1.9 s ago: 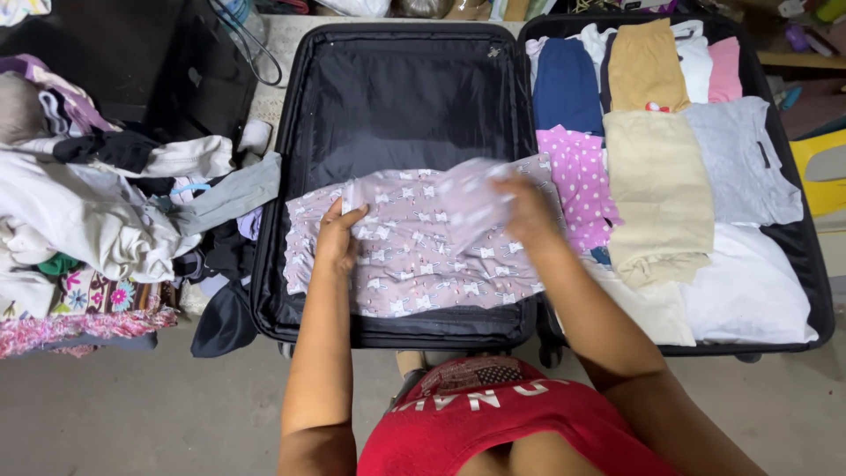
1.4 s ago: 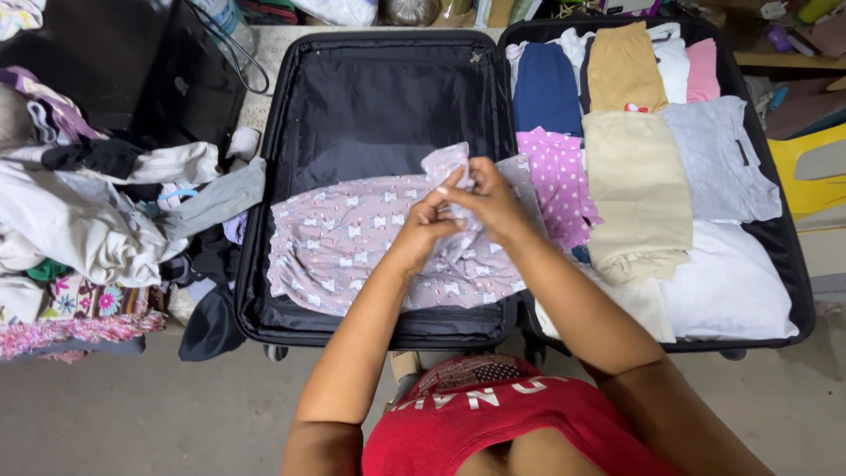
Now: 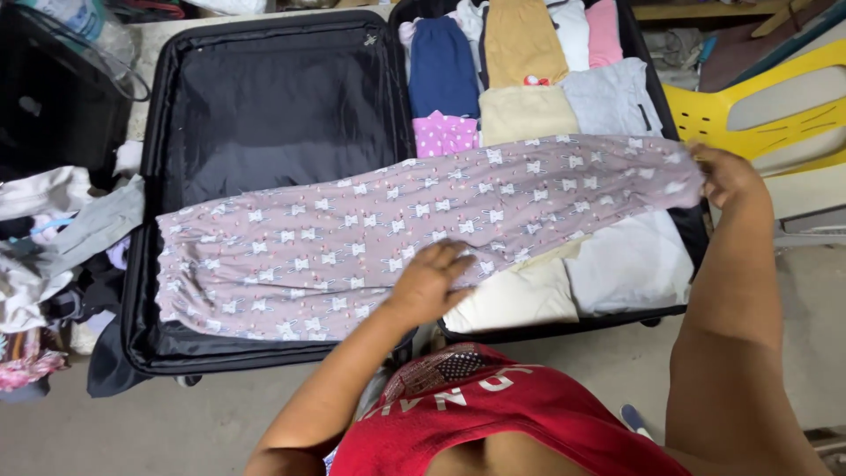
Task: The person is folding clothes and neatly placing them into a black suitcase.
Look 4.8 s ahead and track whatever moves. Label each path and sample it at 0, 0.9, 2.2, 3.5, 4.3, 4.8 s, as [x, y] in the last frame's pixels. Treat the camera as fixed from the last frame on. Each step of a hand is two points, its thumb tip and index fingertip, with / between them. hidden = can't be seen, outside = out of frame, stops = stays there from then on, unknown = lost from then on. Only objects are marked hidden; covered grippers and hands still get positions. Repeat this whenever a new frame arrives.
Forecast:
mauve bunny-print pajama pants: [416, 227] [326, 262] [250, 258] [281, 265] [223, 264] [239, 263]
left hand: [469, 284]/[470, 255] [294, 241]/[337, 222] [151, 252]/[108, 217] [365, 265]/[358, 231] [248, 250]/[232, 204] [243, 195]/[245, 193]
right hand: [692, 144]/[687, 144] [430, 136]/[425, 108] [343, 199]/[347, 176] [378, 271]/[381, 243] [273, 324]/[268, 281] [276, 327]/[269, 287]

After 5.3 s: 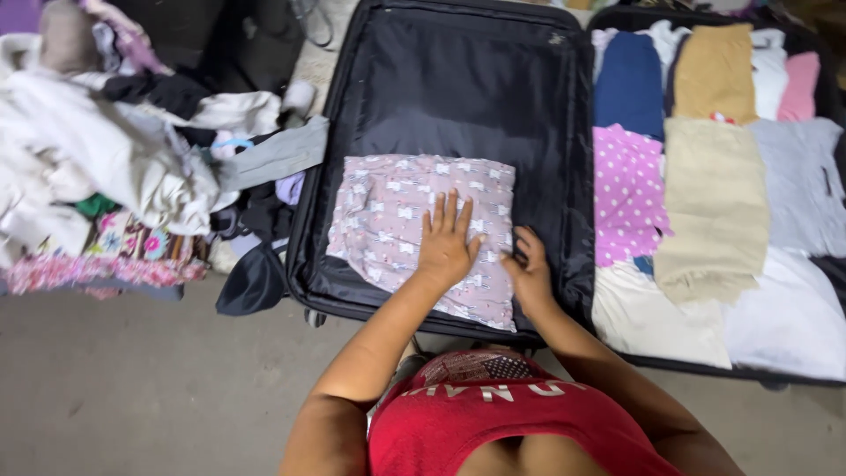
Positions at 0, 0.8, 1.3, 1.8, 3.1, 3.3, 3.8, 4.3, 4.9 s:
mauve bunny-print pajama pants: [420, 231] [355, 210] [345, 212] [349, 217] [540, 250] [569, 262] [640, 249] [665, 270] [749, 226]
left hand: [481, 237]/[466, 197] [310, 194]/[340, 195] [311, 208]/[301, 172] [311, 212]/[298, 187] [501, 228]/[524, 225] [542, 236]/[557, 235] [603, 242]/[606, 230] [650, 234]/[637, 224] [768, 219]/[750, 213]
right hand: [501, 257]/[520, 228] [367, 243]/[357, 196] [373, 263]/[364, 239] [379, 239]/[398, 214] [599, 283]/[572, 240] [643, 286]/[604, 258] [701, 315]/[667, 274] [689, 315]/[687, 286] [763, 324]/[746, 299]

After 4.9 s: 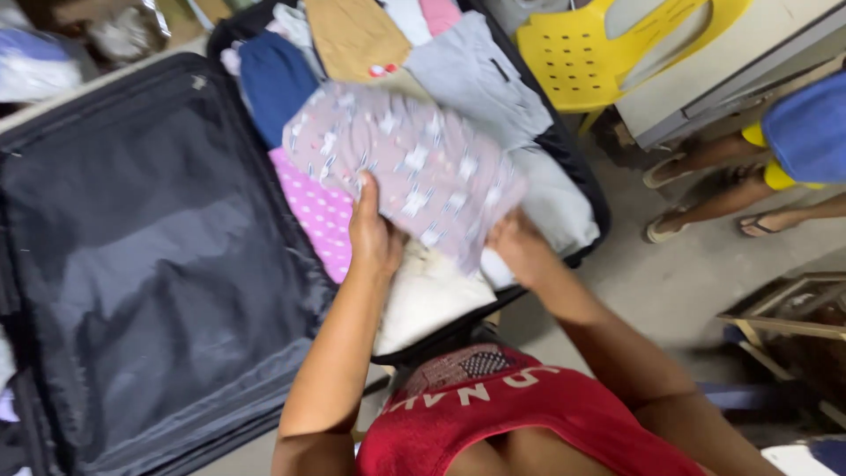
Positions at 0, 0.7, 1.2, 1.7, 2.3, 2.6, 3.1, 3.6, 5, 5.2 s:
mauve bunny-print pajama pants: [403, 165] [598, 181] [707, 91] [593, 150] [597, 142] [581, 162] [573, 174] [531, 215] hidden hidden
left hand: [364, 173]/[382, 160] [489, 241]/[471, 234] [580, 199]/[543, 163] [587, 227]/[542, 185] [571, 237]/[542, 180] [564, 242]/[525, 187] [563, 243]/[527, 186] [491, 274]/[471, 231] outside outside
right hand: [493, 228]/[477, 210] [582, 189]/[567, 163] [598, 177]/[608, 130] [567, 162]/[561, 150] [600, 168]/[584, 150] [591, 165]/[577, 179] [587, 166]/[579, 174] [494, 191]/[485, 171] outside outside

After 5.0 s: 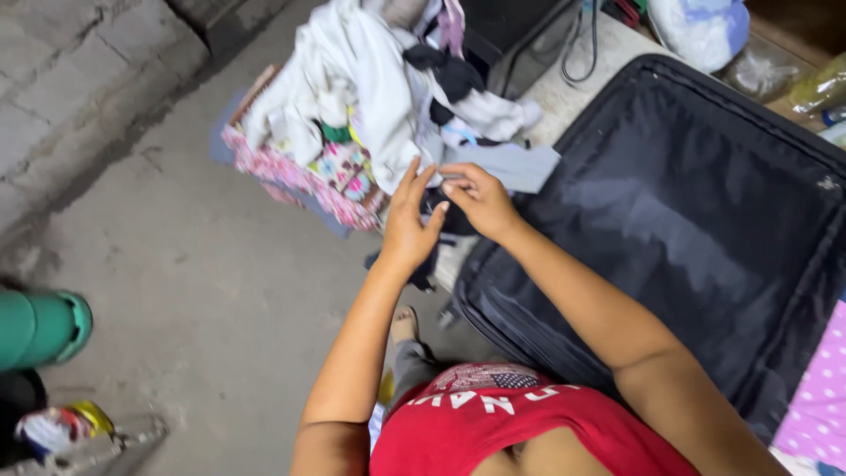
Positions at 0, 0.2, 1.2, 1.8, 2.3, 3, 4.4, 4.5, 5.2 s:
light gray trousers: hidden hidden [386, 73] [385, 55] [397, 14] [749, 167] [658, 265] [658, 266] [734, 244]
white sweatshirt: [350, 86] [350, 86] [445, 181] [428, 188] [439, 185] [408, 152] [410, 149] [393, 140] [393, 140]
left hand: [446, 209]/[433, 166] [394, 166]/[379, 126] [443, 192]/[455, 153] [447, 188]/[466, 159] [444, 194]/[456, 162] [440, 116]/[434, 122] [509, 138]/[514, 104] [558, 180]/[550, 153] [506, 153]/[519, 137]
right hand: [447, 189]/[442, 168] [383, 109]/[397, 54] [504, 161]/[506, 134] [386, 62]/outside [441, 10]/outside [842, 158]/outside [677, 333]/[729, 290] [682, 339]/[739, 294] outside

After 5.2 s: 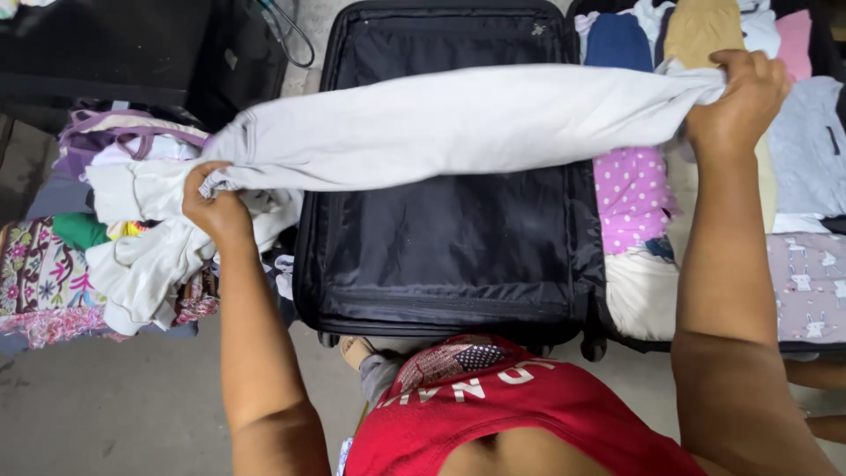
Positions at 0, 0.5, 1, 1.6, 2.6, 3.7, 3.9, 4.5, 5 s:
light gray trousers: [456, 126] [485, 187] [474, 193] [444, 188] [421, 223] [399, 122] [388, 126] [417, 152] [409, 154]
left hand: [226, 184]/[224, 164] [292, 222]/[289, 191] [277, 195]/[269, 177] [188, 200]/[179, 187] [271, 197]/[260, 188] [239, 147]/[232, 161] [210, 147]/[193, 153] [270, 154]/[260, 109] [177, 123]/[151, 104]
right hand: [713, 100]/[715, 72] [722, 172]/[742, 144] [619, 211]/[616, 190] [736, 111]/[734, 100] [357, 159]/[352, 141] [464, 70]/[473, 54] [454, 41]/outside [282, 114]/[294, 94] [311, 173]/[306, 142]

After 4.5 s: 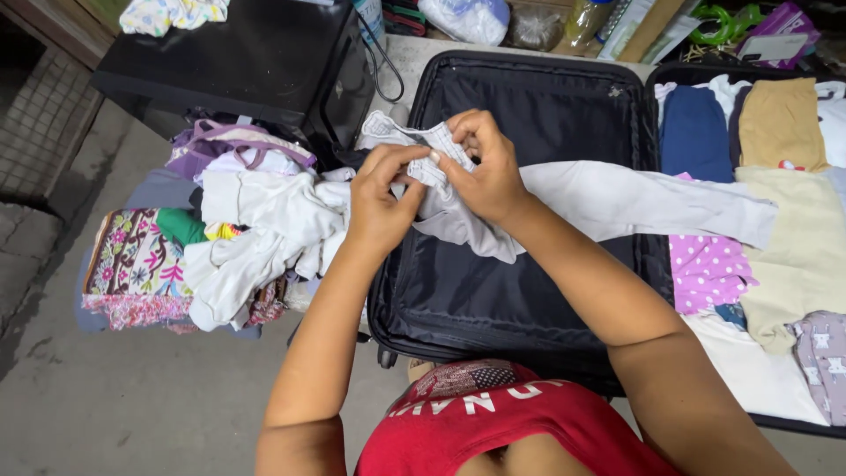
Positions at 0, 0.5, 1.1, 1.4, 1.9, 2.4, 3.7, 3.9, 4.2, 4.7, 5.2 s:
light gray trousers: [542, 201] [534, 201] [306, 222] [318, 228] [405, 229] [453, 237] [481, 231] [479, 246] [471, 245] [465, 275] [446, 251]
left hand: [421, 187]/[428, 148] [356, 152]/[339, 133] [28, 206]/outside [40, 207]/[3, 204] [122, 185]/[109, 199] [265, 202]/[243, 185] [172, 186]/[175, 186] [165, 190]/[163, 190] [150, 201]/[163, 211] [169, 241]/[174, 241] [214, 191]/[198, 191]
right hand: [437, 153]/[458, 138] [450, 208]/[454, 181] [554, 225]/[550, 211] [523, 271]/[503, 238] [684, 201]/[677, 180] [644, 245]/[659, 219] outside outside outside [794, 306]/[809, 284] [718, 259]/[734, 267]

